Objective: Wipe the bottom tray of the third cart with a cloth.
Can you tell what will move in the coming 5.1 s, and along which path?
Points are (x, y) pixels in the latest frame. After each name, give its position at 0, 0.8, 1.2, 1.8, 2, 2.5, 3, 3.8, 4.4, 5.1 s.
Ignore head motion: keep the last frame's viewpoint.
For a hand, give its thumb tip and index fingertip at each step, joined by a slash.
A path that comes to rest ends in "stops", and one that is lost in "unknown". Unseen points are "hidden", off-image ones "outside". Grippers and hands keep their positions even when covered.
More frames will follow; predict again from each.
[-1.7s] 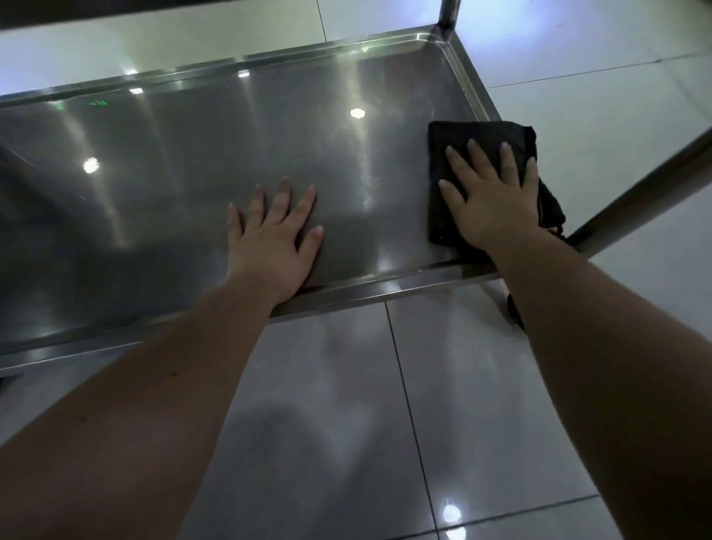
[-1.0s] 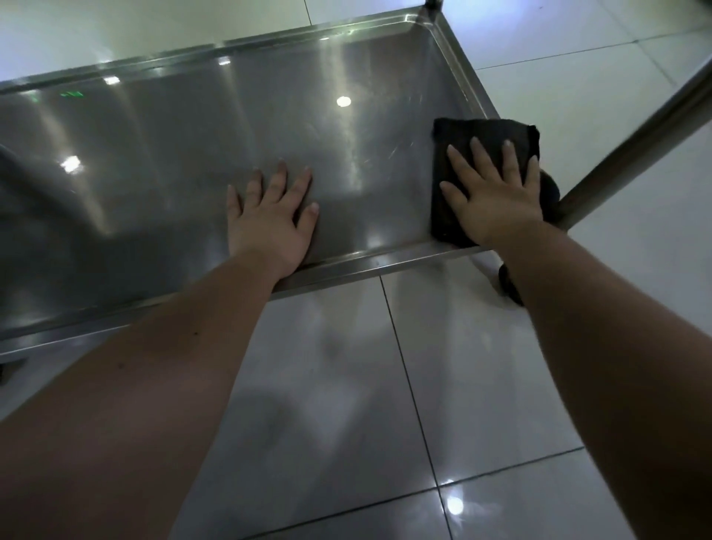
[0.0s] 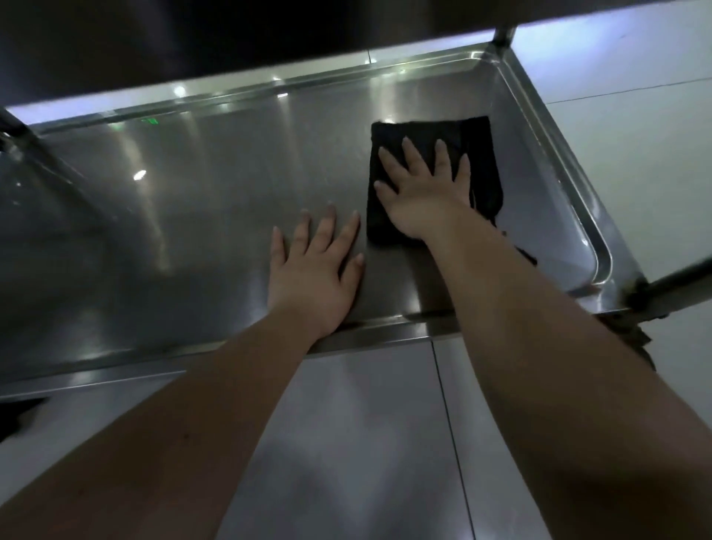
black cleaning cloth with yellow tag: (434, 181) (422, 182) (513, 206) (571, 258) (564, 247) (297, 260) (382, 225) (364, 199) (459, 186) (454, 244)
left hand: (357, 251)/(354, 208) (366, 254)/(353, 211) (357, 253)/(355, 210) (336, 250)/(338, 213) (216, 264)/(221, 229) (189, 269)/(192, 232) (196, 269)/(195, 232) (200, 268)/(195, 228) stops
right hand: (378, 183)/(385, 149) (370, 185)/(373, 151) (460, 209)/(459, 171) (515, 258)/(515, 215) (506, 245)/(511, 206) (252, 277)/(250, 235) (324, 223)/(343, 187) (313, 201)/(323, 166) (411, 184)/(423, 153) (407, 246)/(419, 206)

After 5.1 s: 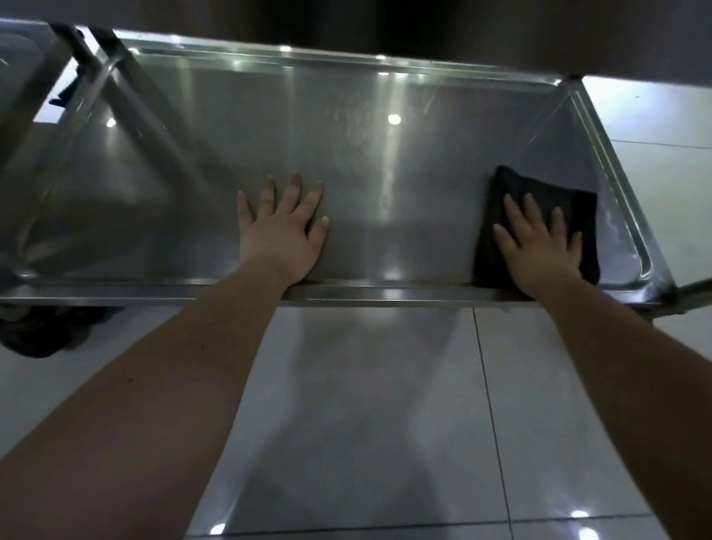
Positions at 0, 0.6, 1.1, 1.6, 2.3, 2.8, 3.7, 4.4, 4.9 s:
black cleaning cloth with yellow tag: (538, 233) (426, 228) (437, 247) (354, 254) (248, 243) (231, 208) (361, 171) (267, 173) (231, 194)
left hand: (323, 215)/(318, 180) (308, 216)/(310, 180) (306, 217)/(309, 181) (395, 252)/(374, 210) (291, 241)/(276, 197) (268, 203)/(253, 167) (392, 177)/(392, 147) (305, 173)/(298, 139) (266, 194)/(256, 156)
right hand: (499, 228)/(509, 197) (386, 228)/(388, 192) (390, 242)/(406, 207) (420, 257)/(421, 227) (390, 249)/(390, 214) (389, 251)/(393, 215) (382, 238)/(398, 207) (380, 234)/(390, 195) (375, 227)/(387, 194)

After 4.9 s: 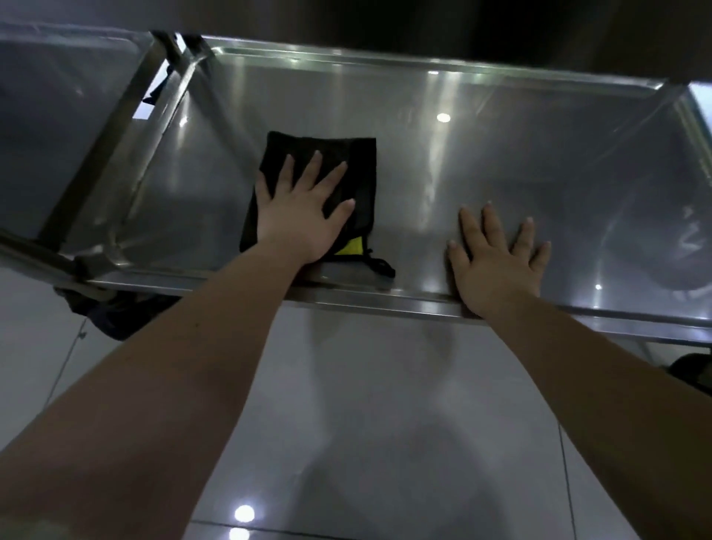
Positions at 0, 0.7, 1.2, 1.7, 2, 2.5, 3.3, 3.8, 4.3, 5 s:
black cleaning cloth with yellow tag: (313, 197) (203, 184) (343, 183) (173, 206) (198, 248) (465, 263) (230, 225) (506, 267) (521, 269) (541, 275)
left hand: (348, 199)/(339, 160) (239, 184)/(226, 147) (374, 187)/(372, 155) (207, 205)/(197, 167) (238, 247)/(220, 203) (512, 278)/(500, 231) (274, 229)/(252, 192) (553, 289)/(536, 235) (449, 246)/(449, 204) (449, 247)/(447, 208)
right hand: (457, 239)/(470, 204) (370, 242)/(376, 203) (370, 247)/(381, 211) (367, 244)/(375, 207) (367, 245)/(373, 209) (525, 276)/(532, 239) (520, 275)/(529, 239) (562, 242)/(556, 207) (484, 256)/(487, 216) (500, 271)/(506, 224)

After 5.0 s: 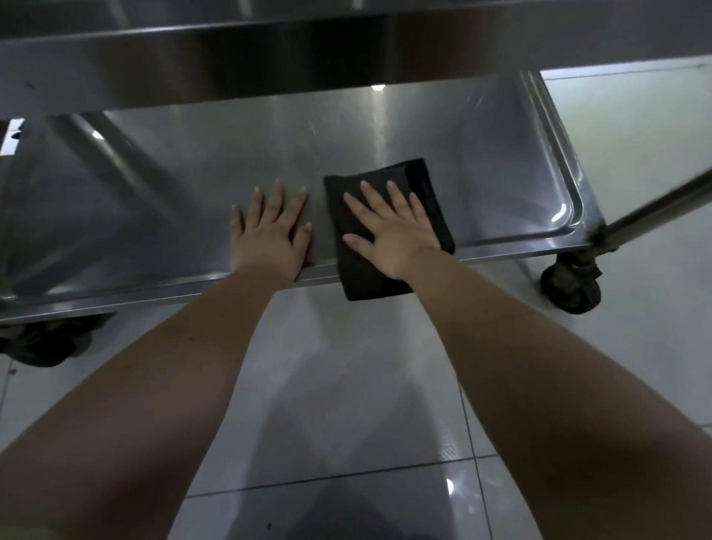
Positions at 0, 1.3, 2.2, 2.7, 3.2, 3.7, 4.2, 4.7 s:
black cleaning cloth with yellow tag: (387, 229) (513, 132) (517, 169) (491, 235) (494, 238) (303, 258) hidden hidden
left hand: (305, 222)/(300, 186) (436, 210)/(436, 176) (434, 210)/(433, 174) (434, 210)/(427, 187) (449, 227)/(453, 193) (297, 239)/(296, 198) unknown
right hand: (349, 233)/(351, 191) (476, 120)/(487, 94) (479, 162)/(483, 131) (460, 237)/(460, 201) (504, 227)/(532, 208) (327, 237)/(331, 214) unknown

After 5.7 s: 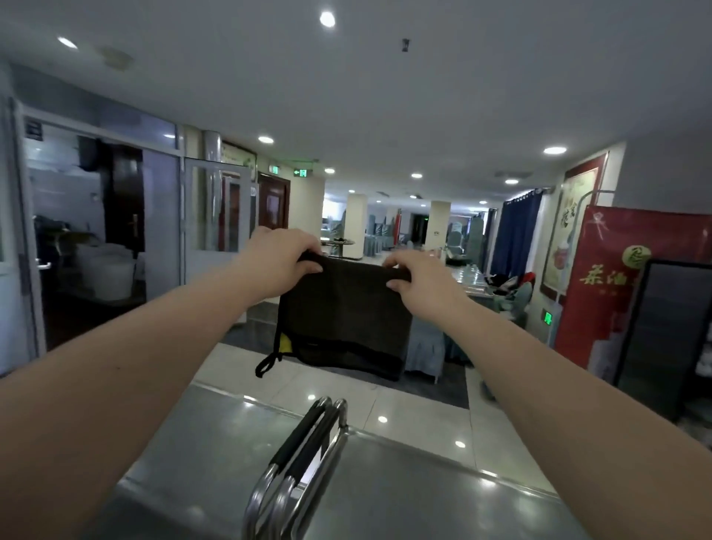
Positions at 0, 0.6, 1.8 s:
black cleaning cloth with yellow tag: (345, 316) (11, 304) (73, 316)
left hand: (322, 261)/(323, 257) outside (59, 301)/(70, 299)
right hand: (387, 280)/(380, 267) (69, 256)/(70, 250) (90, 300)/(85, 297)

